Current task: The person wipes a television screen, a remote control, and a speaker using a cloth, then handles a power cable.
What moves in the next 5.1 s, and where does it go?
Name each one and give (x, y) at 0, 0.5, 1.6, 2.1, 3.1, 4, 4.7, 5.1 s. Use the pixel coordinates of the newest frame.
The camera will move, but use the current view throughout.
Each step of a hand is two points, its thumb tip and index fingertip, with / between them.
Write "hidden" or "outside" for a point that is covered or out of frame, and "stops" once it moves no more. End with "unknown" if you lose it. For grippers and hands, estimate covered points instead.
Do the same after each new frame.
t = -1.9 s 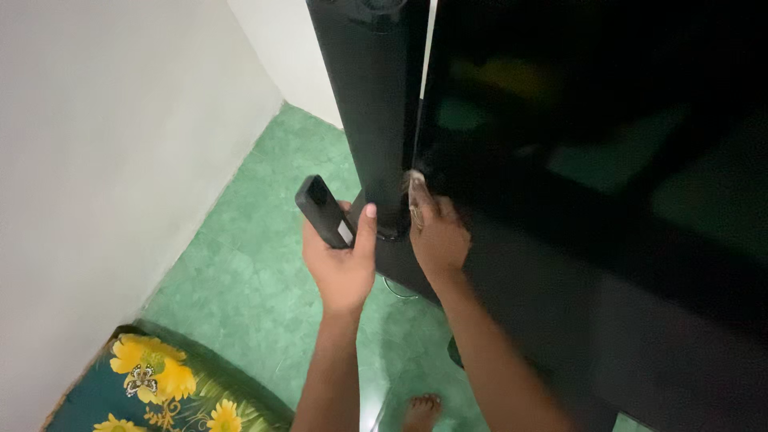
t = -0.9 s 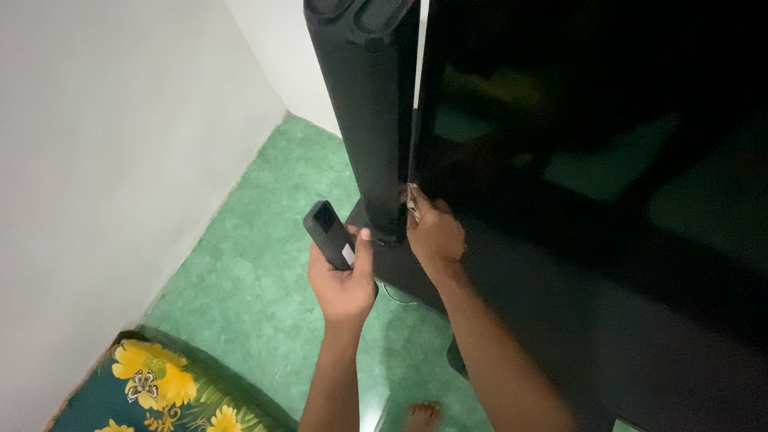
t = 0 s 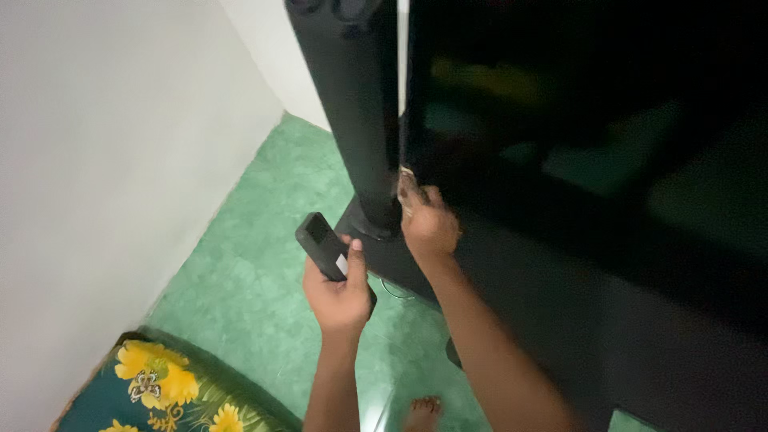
black remote control: (335, 260) (401, 262) (693, 409) (684, 398) (723, 419) stops
beige cleaning cloth: (406, 188) (456, 267) outside outside outside (612, 309) (667, 300) (464, 237)
left hand: (356, 246)/(348, 248) (403, 266)/(408, 273) (672, 421)/(681, 387) (671, 417)/(673, 383) (583, 272)/(573, 244) (605, 192)/(611, 184) (466, 253)/(462, 241) (440, 269)/(445, 250)
right hand: (407, 207)/(408, 177) (457, 259)/(470, 229) outside outside outside (636, 330)/(655, 316) (619, 286)/(671, 293) (516, 266)/(533, 257)

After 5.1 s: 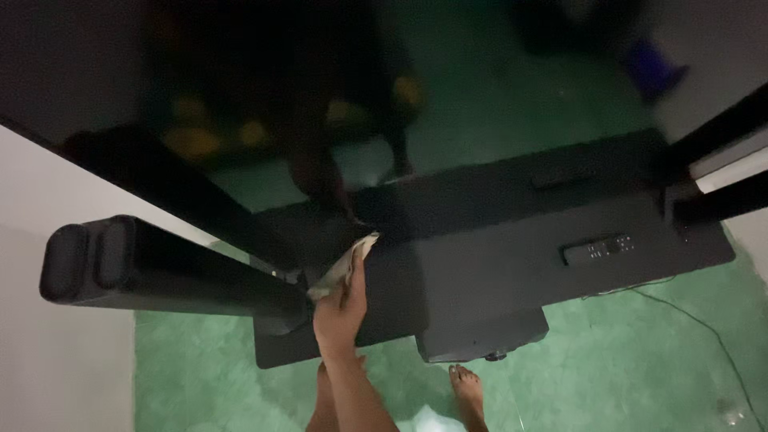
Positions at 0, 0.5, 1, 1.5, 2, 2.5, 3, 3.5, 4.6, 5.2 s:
black remote control: (598, 250) (598, 250) (598, 250) (598, 250) (598, 250) (598, 250) (598, 250) (598, 250) (666, 268) (714, 118)
beige cleaning cloth: (342, 269) (502, 220) (324, 258) (494, 218) (332, 262) (548, 238) (462, 266) (677, 329) outside outside
left hand: (355, 293)/(349, 274) (334, 330)/(344, 324) (331, 299)/(330, 288) (299, 345)/(314, 341) (355, 296)/(348, 283) (368, 329)/(371, 325) (395, 333)/(385, 311) (588, 277)/(580, 252) (680, 284)/(660, 258) (738, 194)/(703, 146)
right hand: (394, 263)/(405, 242) (484, 234)/(509, 212) (334, 279)/(351, 247) (476, 236)/(504, 213) (359, 278)/(367, 246) (553, 244)/(568, 226) (488, 269)/(486, 253) (736, 345)/(683, 313) outside outside

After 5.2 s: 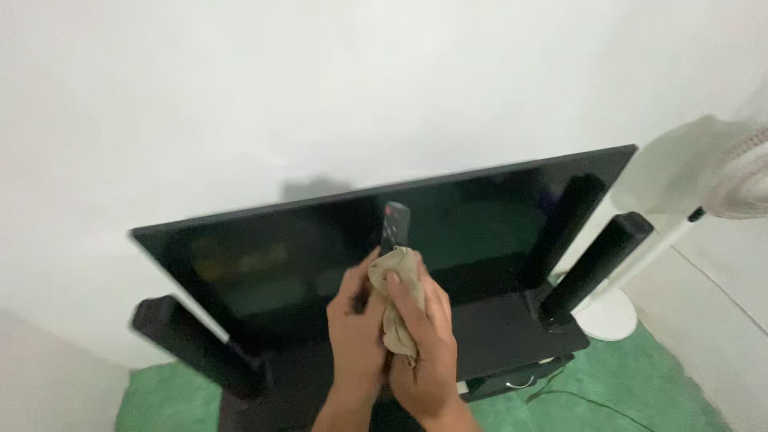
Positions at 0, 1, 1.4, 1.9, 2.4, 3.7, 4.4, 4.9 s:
black remote control: (391, 246) (221, 271) (282, 285) (267, 281) (280, 280) (298, 280) (322, 269) (342, 268)
beige cleaning cloth: (396, 294) (244, 339) (326, 255) (325, 381) (306, 250) (342, 330) (316, 330) (347, 262)
left hand: (389, 279)/(388, 258) (193, 269)/(237, 250) (260, 258)/(297, 260) (236, 265)/(268, 254) (304, 277)/(289, 238) (273, 258)/(301, 258) (302, 253)/(334, 250) (333, 262)/(355, 250)
right hand: (400, 317)/(394, 275) (277, 371)/(233, 310) (348, 271)/(309, 211) (352, 403)/(297, 348) (341, 277)/(289, 226) (363, 366)/(323, 330) (347, 363)/(313, 311) (374, 305)/(343, 252)

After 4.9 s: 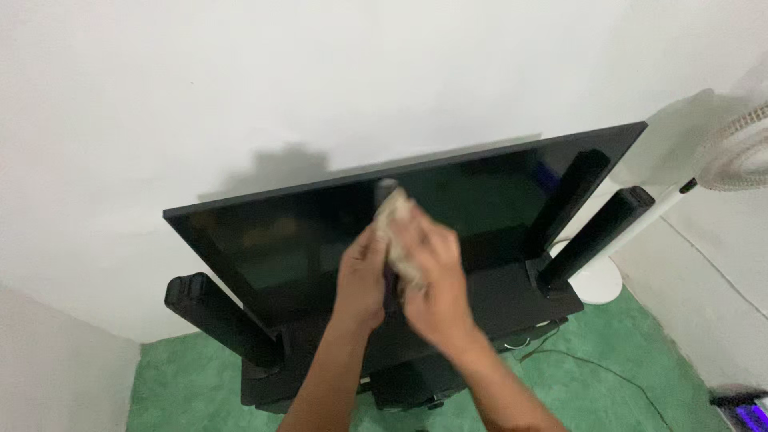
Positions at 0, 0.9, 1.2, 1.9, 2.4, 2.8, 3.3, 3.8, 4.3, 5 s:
black remote control: (389, 240) (441, 330) (435, 338) (431, 345) stops
beige cleaning cloth: (397, 234) (559, 420) (573, 431) (582, 424) (655, 165) (550, 171) (303, 211) (186, 227) (91, 302) (116, 278)
left hand: (381, 234)/(398, 223) (448, 340)/(440, 324) (440, 348)/(434, 336) (438, 355)/(430, 336) (435, 331)/(416, 311) (256, 289)/(237, 274) (144, 264)/(120, 232) (182, 260)/(182, 221) (132, 281)/(158, 241) (120, 275)/(157, 306)
right hand: (422, 274)/(396, 225) (570, 404)/(558, 376) (585, 421)/(576, 390) (599, 420)/(597, 407) (670, 167)/(680, 131) (555, 167)/(539, 144) (317, 254)/(309, 209) (184, 255)/(184, 225) (113, 344)/(79, 274) (66, 313)/(102, 280)

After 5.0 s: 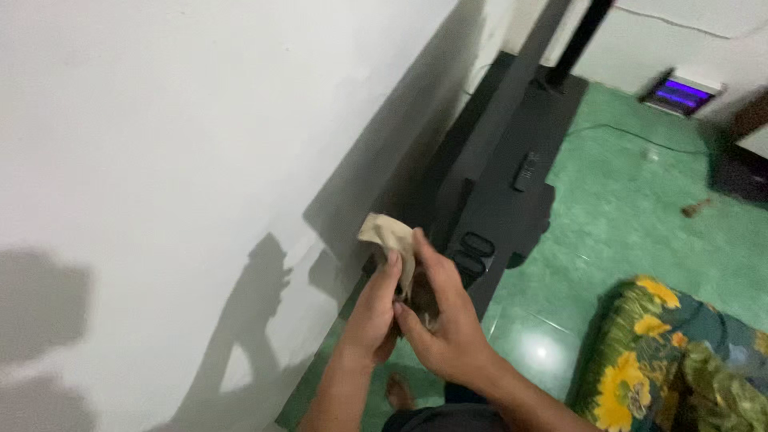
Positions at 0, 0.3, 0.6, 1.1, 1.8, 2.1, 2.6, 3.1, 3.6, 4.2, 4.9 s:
beige cleaning cloth: (394, 250) (379, 238) (376, 200) (412, 170) (445, 181) (451, 181) (513, 22) (462, 123) (458, 116) (526, 0) (393, 200)
left hand: (384, 251)/(425, 253) (362, 231)/(385, 226) (378, 197)/(382, 205) (408, 169)/(403, 159) (437, 217)/(461, 189) (449, 215)/(467, 176) (530, 38)/(538, 6) (458, 157)/(477, 121) (457, 145)/(467, 106) (540, 1)/outside (401, 219)/(413, 190)
right hand: (406, 300)/(419, 237) (458, 285)/(450, 260) (480, 248)/(479, 224) (462, 244)/(468, 218) (459, 230)/(467, 206) (441, 235)/(475, 218) (453, 240)/(462, 225) (446, 232)/(459, 220) (438, 253)/(452, 240) (485, 334)/(482, 321) (417, 234)/(428, 220)

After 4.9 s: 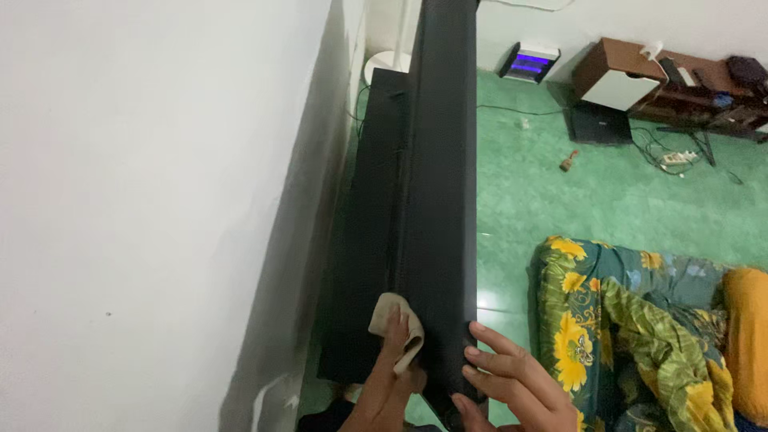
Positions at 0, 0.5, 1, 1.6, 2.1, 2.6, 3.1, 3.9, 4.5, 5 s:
beige cleaning cloth: (397, 328) (408, 124) (398, 142) (384, 331) (409, 267) (406, 338) (404, 258) (433, 177) (427, 14) (422, 170)
left hand: (414, 349)/(415, 308) (414, 128)/(416, 131) (407, 150)/(404, 140) (393, 371)/(390, 321) (412, 312)/(422, 264) (409, 385)/(421, 330) (409, 303)/(419, 251) (443, 187)/(443, 154) (429, 17)/(414, 10) (436, 188)/(435, 147)
right hand: (458, 390)/(468, 374) (468, 392)/(478, 383) (468, 393)/(480, 379) (460, 391)/(441, 372) (461, 380)/(443, 366) (468, 371)/(449, 363) (481, 371)/(443, 356) (495, 374)/(461, 363) (526, 383)/(493, 369) (508, 398)/(468, 373)

